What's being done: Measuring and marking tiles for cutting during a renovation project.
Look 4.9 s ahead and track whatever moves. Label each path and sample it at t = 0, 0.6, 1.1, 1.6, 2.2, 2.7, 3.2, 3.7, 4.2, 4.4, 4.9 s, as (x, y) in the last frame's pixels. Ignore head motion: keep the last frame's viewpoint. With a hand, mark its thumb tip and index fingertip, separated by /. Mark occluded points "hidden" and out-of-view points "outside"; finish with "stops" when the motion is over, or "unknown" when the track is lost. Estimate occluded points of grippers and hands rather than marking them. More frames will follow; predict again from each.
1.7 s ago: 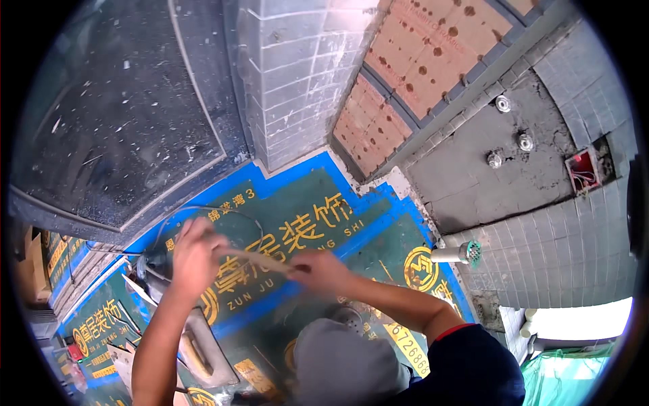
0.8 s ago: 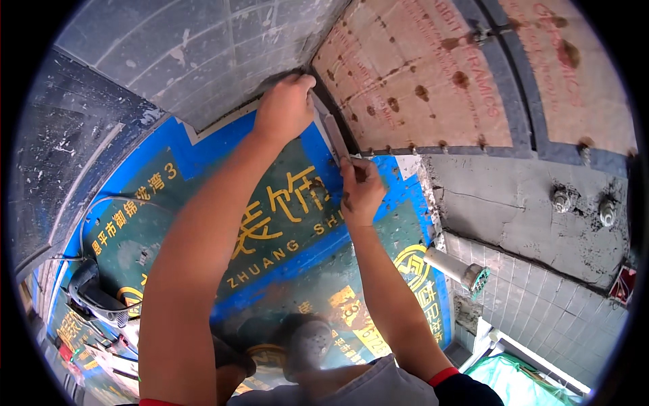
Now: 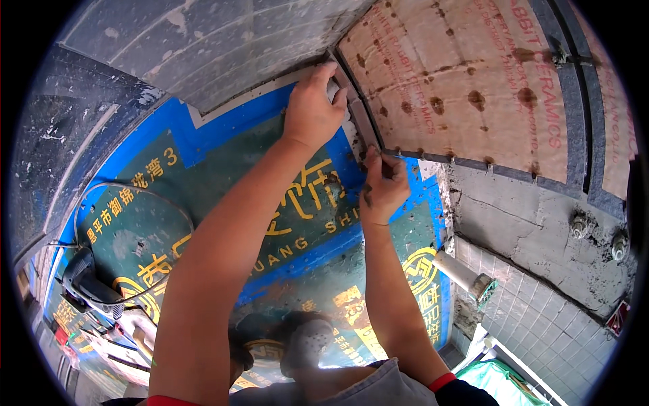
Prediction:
narrow tile strip: (359, 116) (359, 110) (357, 108) (361, 114) (359, 109) (354, 103) (352, 98) (362, 111) (354, 110) stops
left hand: (341, 92)/(333, 65) (341, 95)/(340, 62) (349, 102)/(337, 64) (365, 125)/(339, 66) (366, 121)/(342, 65) (362, 146)/(363, 127) (378, 167)/(368, 126) (344, 97)/(337, 60) (355, 136)/(348, 101) (381, 169)/(374, 134) (363, 176)/(356, 151)
right hand: (372, 151)/(376, 158) (376, 151)/(379, 158) (378, 149)/(381, 157) (378, 148)/(384, 158) (363, 190)/(370, 193) (318, 266)/(324, 262) (312, 271)/(319, 267) (315, 273)/(321, 271) (306, 274)/(311, 269) (307, 279)/(310, 275) (292, 286)/(293, 280)

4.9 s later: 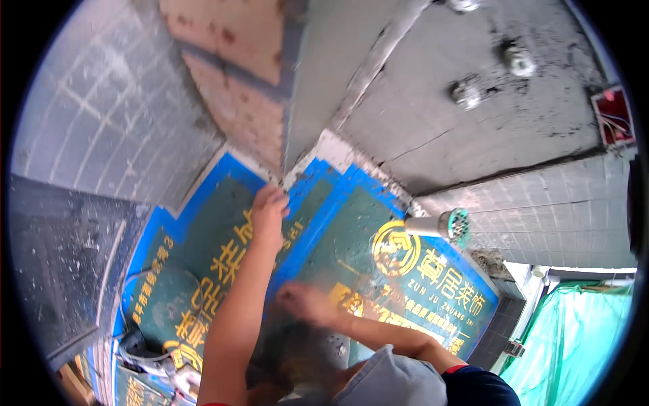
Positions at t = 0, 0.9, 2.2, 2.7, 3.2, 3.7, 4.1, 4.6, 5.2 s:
left hand: (287, 197)/(279, 184) outside outside outside outside outside outside outside outside
right hand: (283, 301)/(282, 296) (230, 374)/(233, 366) outside outside outside outside (180, 394)/(171, 386) (233, 372)/(225, 357) outside

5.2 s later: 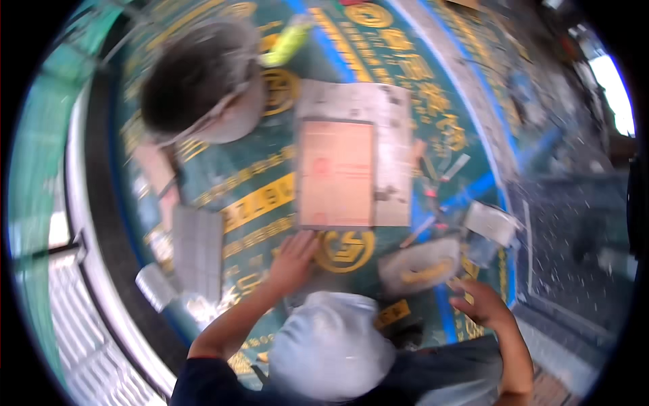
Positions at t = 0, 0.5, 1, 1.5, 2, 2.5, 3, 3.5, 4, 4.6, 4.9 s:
white measuring tape strip: (463, 90) (463, 90) (463, 90) (463, 90) (458, 105) (456, 112) (527, 229) (482, 363) (487, 351) (495, 344) (498, 340)
left hand: (306, 267)/(310, 245) (253, 293)/(244, 279) (296, 237)/(294, 227) (378, 198)/(379, 195) (434, 122)/(443, 118) (449, 121)/(457, 119) (526, 226)/(538, 237) (475, 348)/(479, 343) (489, 341)/(484, 336) (497, 332)/(493, 326) (502, 328)/(499, 322)
right hand: (453, 304)/(454, 289) (453, 268)/(450, 260) (452, 367)/(452, 369) (430, 363)/(430, 360) (414, 380)/(412, 374) (360, 395)/(360, 393) (453, 359)/(454, 353) (478, 377)/(475, 367) (492, 358)/(488, 352) (498, 358)/(494, 352) (501, 356)/(497, 350)

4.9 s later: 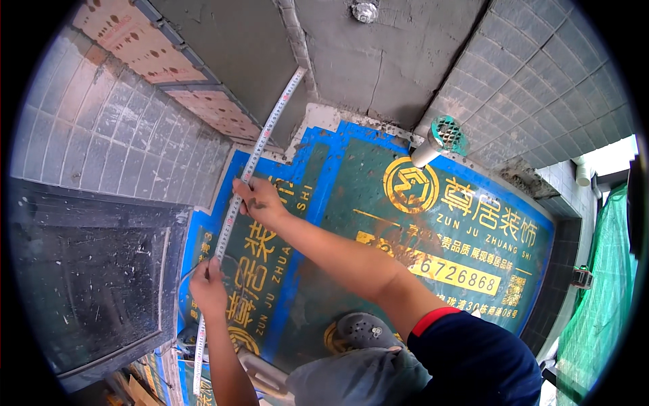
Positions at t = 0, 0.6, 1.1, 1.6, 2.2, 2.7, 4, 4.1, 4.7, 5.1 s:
white measuring tape strip: (226, 231) (229, 316) outside outside outside outside outside outside outside outside
white marker pen: (213, 383) (213, 383) (213, 383) (213, 383) (213, 383) (213, 383) (215, 387) (227, 397) outside outside
left hand: (213, 259)/(217, 265) (225, 329)/(223, 329) outside outside outside outside outside outside outside outside
right hand: (234, 180)/(236, 197) (289, 204)/(282, 214) (212, 304)/(211, 310) (309, 345)/(318, 338) (295, 405)/(311, 396) (228, 382)/(233, 378) (225, 382)/(227, 379) (234, 391)/(234, 388) outside outside

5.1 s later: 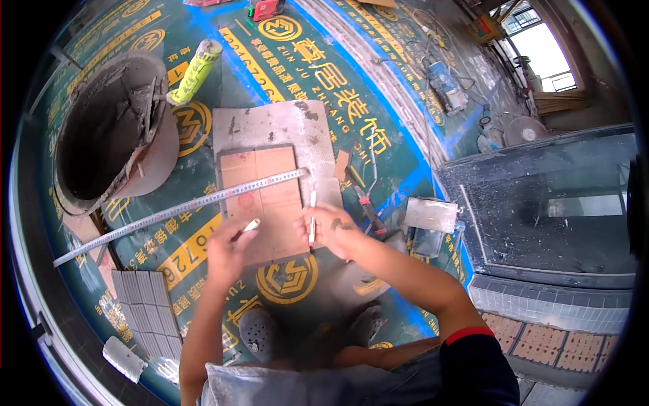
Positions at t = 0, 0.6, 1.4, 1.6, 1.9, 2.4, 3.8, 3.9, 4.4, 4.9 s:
white measuring tape strip: (177, 210) (177, 210) (163, 210) (155, 196) (160, 185) (167, 181) stops
white marker pen: (312, 218) (301, 201) (314, 168) (300, 173) (290, 158) (286, 149) (335, 127) (341, 169) (331, 175) (320, 176)
white marker cap: (250, 225) (274, 228) hidden hidden hidden hidden hidden hidden hidden hidden
left hand: (253, 234)/(252, 226) (274, 235)/(271, 228) (222, 190)/(214, 190) (218, 182)/(212, 183) (211, 168)/(207, 168) (213, 165)/(213, 165) stops
right hand: (308, 210)/(303, 216) (299, 190)/(295, 193) (297, 172)/(315, 156) (286, 178)/(297, 161) (281, 163)/(285, 153) (280, 156)/(285, 149) (339, 146)/(318, 145) (334, 148)/(316, 152) (321, 154)/(310, 156) (303, 160)/(303, 156)

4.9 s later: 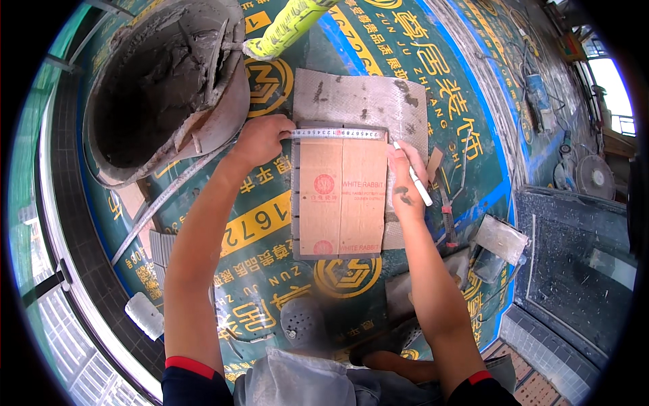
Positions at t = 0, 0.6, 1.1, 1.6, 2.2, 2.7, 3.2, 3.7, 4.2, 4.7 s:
white measuring tape strip: (230, 144) (236, 141) (236, 139) (231, 167) (232, 247) (232, 249) (225, 246) (231, 243) stops
white marker pen: (413, 175) (401, 172) (402, 167) (433, 206) (409, 297) (402, 290) (419, 272) (401, 284) (393, 290) (392, 289)
left hand: (283, 134)/(290, 131) (283, 134)/(289, 131) (283, 134)/(289, 131) (281, 163)/(289, 158) (288, 247)/(292, 246) (287, 250)/(294, 246) (279, 244)/(285, 240) (284, 243)/(288, 240) stops
right hand: (397, 151)/(395, 144) (388, 150)/(388, 142) (388, 147)/(388, 141) (422, 180)/(420, 171) (390, 288)/(391, 274) (389, 276)/(391, 262) (405, 257)/(406, 247) (386, 272)/(389, 260) (378, 279)/(380, 266) (377, 279)/(379, 267)

